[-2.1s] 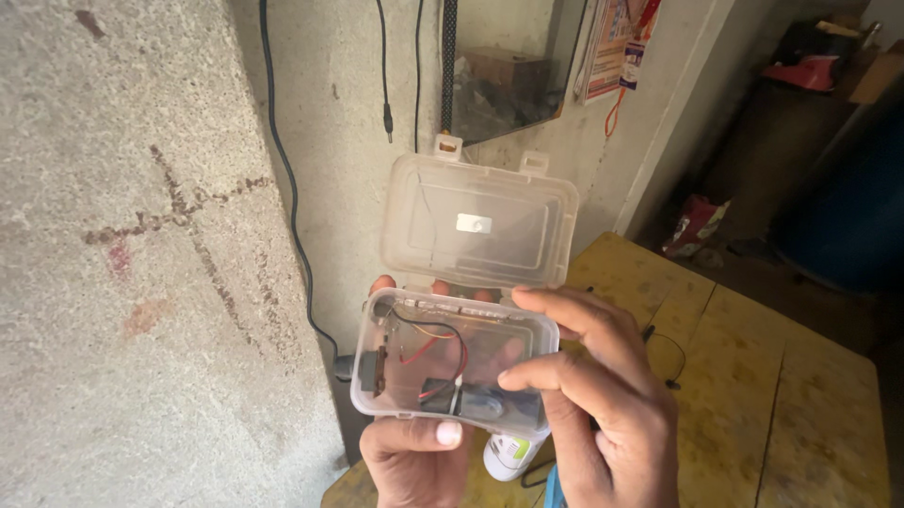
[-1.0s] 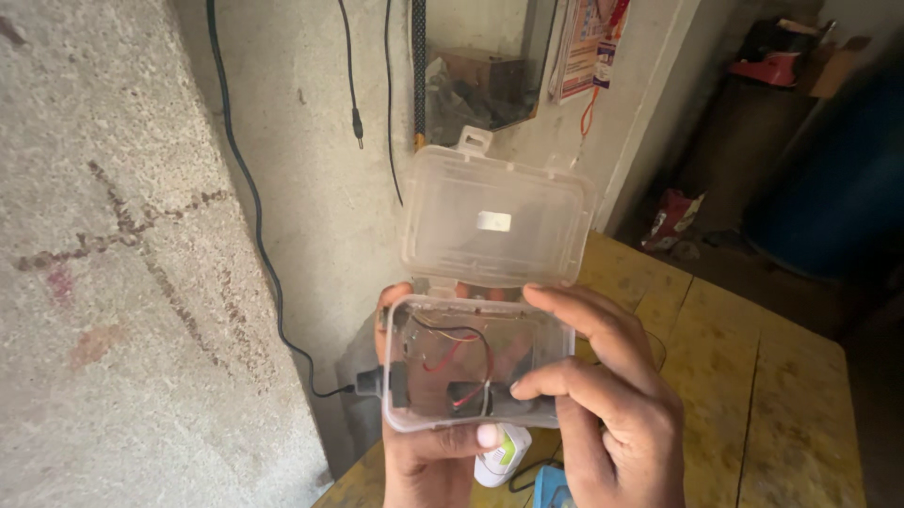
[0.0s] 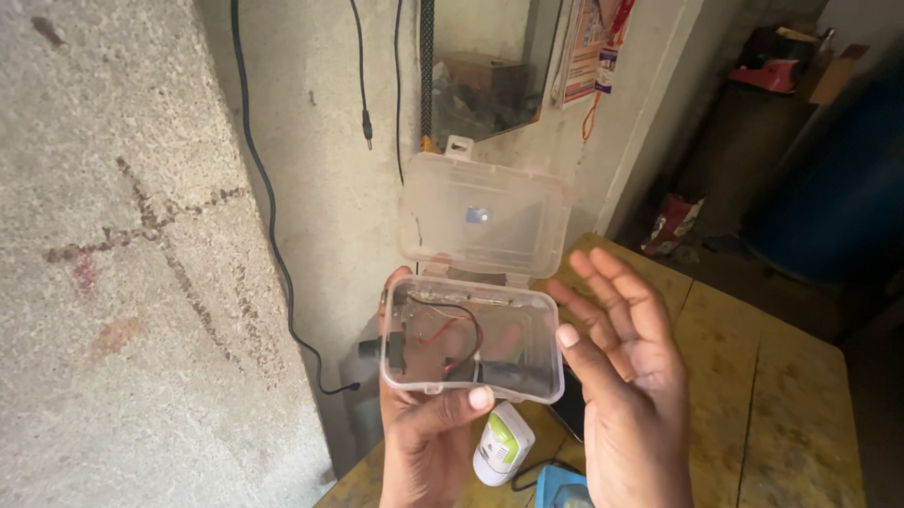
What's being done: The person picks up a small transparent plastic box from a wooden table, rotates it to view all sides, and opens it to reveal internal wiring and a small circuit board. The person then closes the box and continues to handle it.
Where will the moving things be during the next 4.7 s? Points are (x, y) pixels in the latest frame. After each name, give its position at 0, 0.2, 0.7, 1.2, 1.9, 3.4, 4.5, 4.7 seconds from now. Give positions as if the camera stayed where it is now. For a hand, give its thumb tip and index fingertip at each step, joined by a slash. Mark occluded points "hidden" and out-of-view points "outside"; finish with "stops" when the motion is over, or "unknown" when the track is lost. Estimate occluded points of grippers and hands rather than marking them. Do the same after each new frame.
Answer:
transparent plastic box with wiring: (473, 327) (473, 319) (507, 330) (544, 323) (461, 317) (475, 323) (500, 310) (501, 310)
left hand: (483, 403)/(413, 271) (490, 390)/(408, 275) (539, 412)/(441, 276) (560, 401)/(450, 264) (474, 395)/(361, 286) (481, 403)/(372, 283) (487, 366)/(413, 291) (484, 358)/(412, 288)
right hand: (562, 333)/(593, 254) (555, 330)/(578, 252) (562, 341)/(580, 265) (604, 339)/(615, 261) (552, 351)/(545, 320) (552, 365)/(561, 285) (567, 362)/(607, 284) (562, 365)/(607, 279)

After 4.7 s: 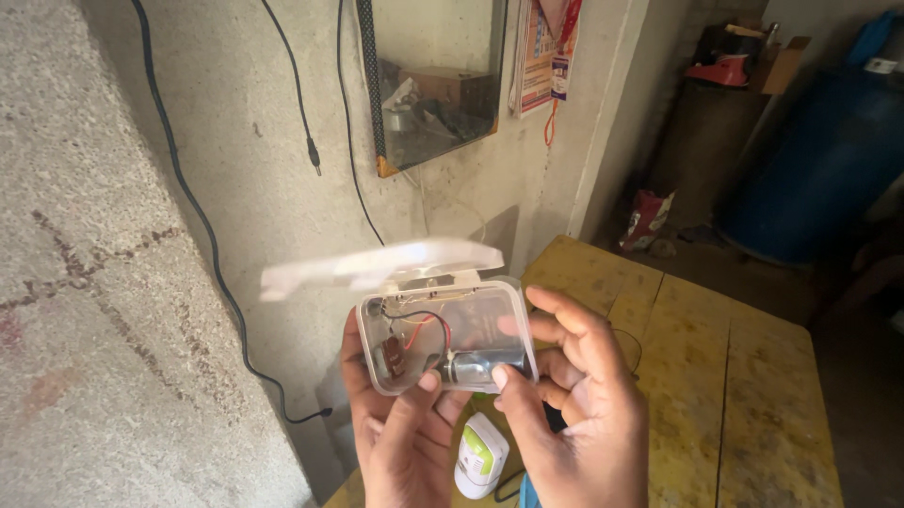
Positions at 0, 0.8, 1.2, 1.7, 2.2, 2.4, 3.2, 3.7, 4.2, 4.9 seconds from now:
transparent plastic box with wiring: (441, 325) (429, 342) (427, 335) (444, 328) (429, 329) (425, 331) (425, 335) (440, 327) stops
left hand: (428, 374)/(358, 310) (442, 376)/(386, 317) (432, 363)/(372, 313) (433, 366)/(365, 312) (422, 370)/(345, 313) (415, 369)/(342, 312) (416, 371)/(345, 321) (435, 370)/(357, 305) (441, 370)/(359, 296) (438, 377)/(359, 289)
right hand: (501, 374)/(537, 286) (495, 364)/(523, 292) (515, 348)/(513, 322) (515, 345)/(516, 263) (491, 368)/(500, 264) (489, 373)/(496, 269) (466, 379)/(494, 271) (479, 381)/(505, 270) (476, 378)/(516, 263) (480, 382)/(519, 269)

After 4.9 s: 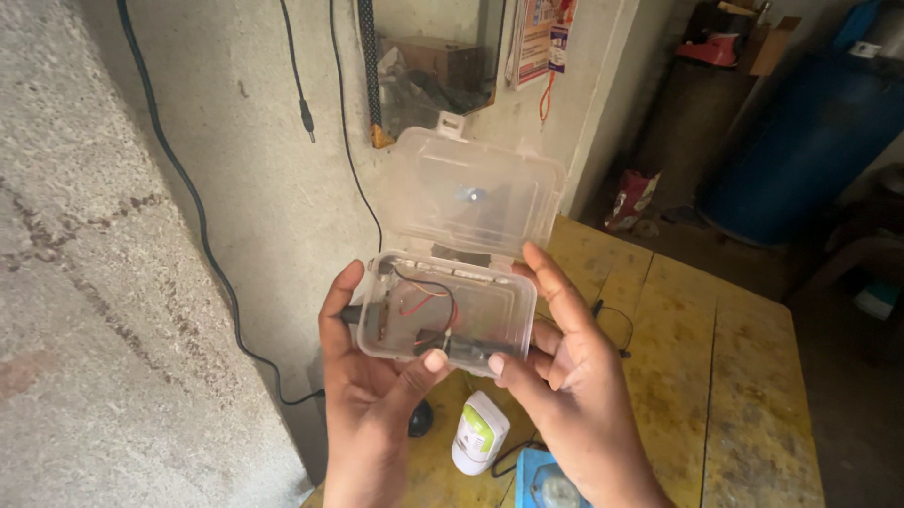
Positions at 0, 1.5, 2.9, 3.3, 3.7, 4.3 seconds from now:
transparent plastic box with wiring: (449, 299) (456, 301) (470, 307) (463, 313) (473, 315) (481, 316)
left hand: (446, 356)/(359, 264) (452, 363)/(366, 265) (452, 372)/(381, 268) (424, 357)/(377, 267) (405, 343)/(385, 262) (452, 338)/(414, 257)
right hand: (488, 361)/(529, 245) (509, 366)/(526, 244) (511, 352)/(545, 267) (525, 344)/(527, 285) (541, 334)/(522, 298) (544, 336)/(520, 302)

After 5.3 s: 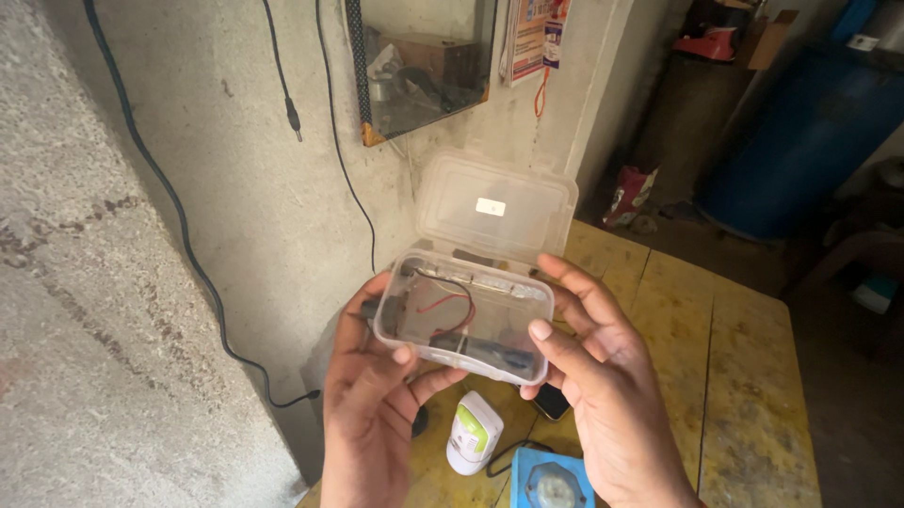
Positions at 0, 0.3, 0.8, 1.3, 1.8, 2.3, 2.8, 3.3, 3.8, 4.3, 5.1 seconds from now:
left hand: (403, 341)/(392, 277) (396, 338)/(389, 287) (389, 331)/(385, 288) (401, 337)/(390, 278) (410, 342)/(389, 277) (399, 330)/(393, 284) (404, 326)/(397, 284) (408, 328)/(398, 285) (408, 326)/(398, 285) (408, 327)/(398, 290) (418, 324)/(409, 289)
right hand: (543, 331)/(541, 268) (537, 326)/(535, 263) (532, 326)/(531, 264) (534, 334)/(538, 270) (536, 331)/(543, 264) (538, 327)/(558, 257) (540, 322)/(556, 257) (545, 321)/(557, 254) (544, 325)/(556, 245) (547, 325)/(556, 260) (572, 316)/(554, 284)

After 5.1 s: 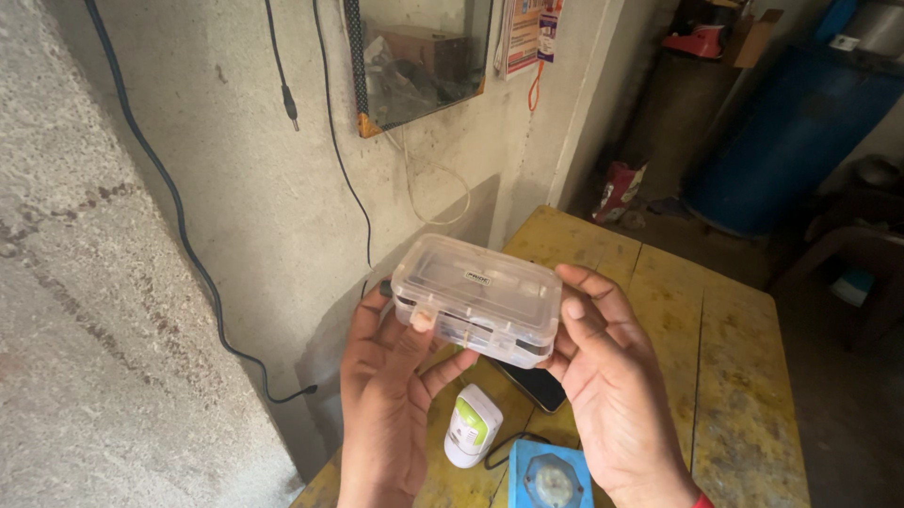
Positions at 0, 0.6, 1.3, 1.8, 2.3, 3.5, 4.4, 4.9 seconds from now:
transparent plastic box with wiring: (476, 298) (470, 292) (462, 292) (472, 292) (474, 298) (502, 316) (508, 316) (514, 319)
left hand: (422, 312)/(411, 278) (418, 314)/(389, 242) (412, 351)/(384, 260) (429, 338)/(383, 253) (426, 333)/(388, 266) (455, 359)/(421, 286) (456, 341)/(435, 282) (464, 340)/(450, 290)
right hand: (575, 304)/(556, 272) (564, 316)/(554, 256) (552, 329)/(539, 271) (573, 314)/(555, 263) (582, 301)/(550, 252) (612, 302)/(569, 283) (605, 312)/(572, 289) (608, 317)/(578, 298)

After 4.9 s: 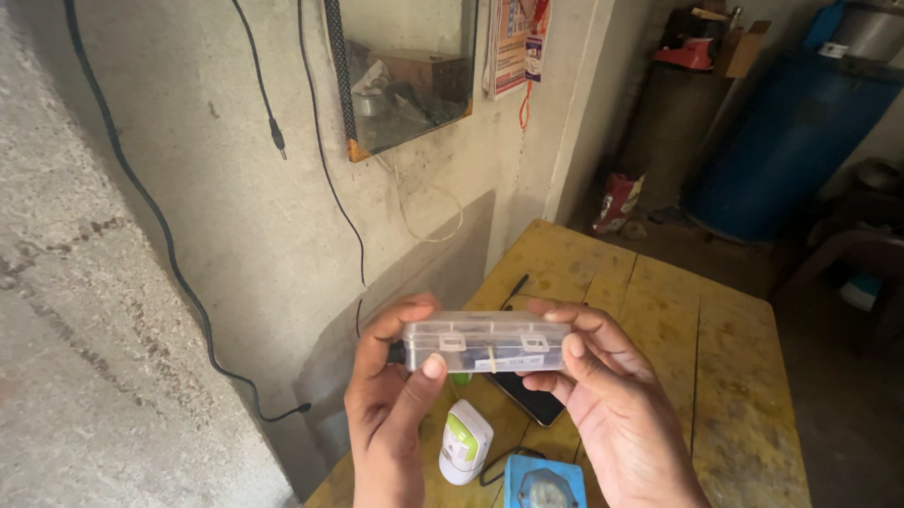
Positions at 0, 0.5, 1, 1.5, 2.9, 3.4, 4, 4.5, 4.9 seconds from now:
transparent plastic box with wiring: (487, 341) (505, 339) (499, 331) (506, 339) (508, 337) (493, 336) (481, 333) (477, 335) (463, 334)
left hand: (437, 364)/(425, 314) (472, 370)/(446, 322) (466, 365)/(435, 313) (444, 361)/(450, 335) (487, 384)/(469, 333) (494, 378)/(462, 313) (497, 374)/(450, 314) (513, 384)/(426, 305) (515, 378)/(394, 326)
right hand: (578, 337)/(551, 319) (596, 324)/(563, 305) (537, 351)/(556, 286) (547, 354)/(556, 292) (547, 363)/(553, 306) (538, 375)/(547, 322) (514, 365)/(513, 337) (539, 344)/(539, 336) (506, 368)/(506, 345)

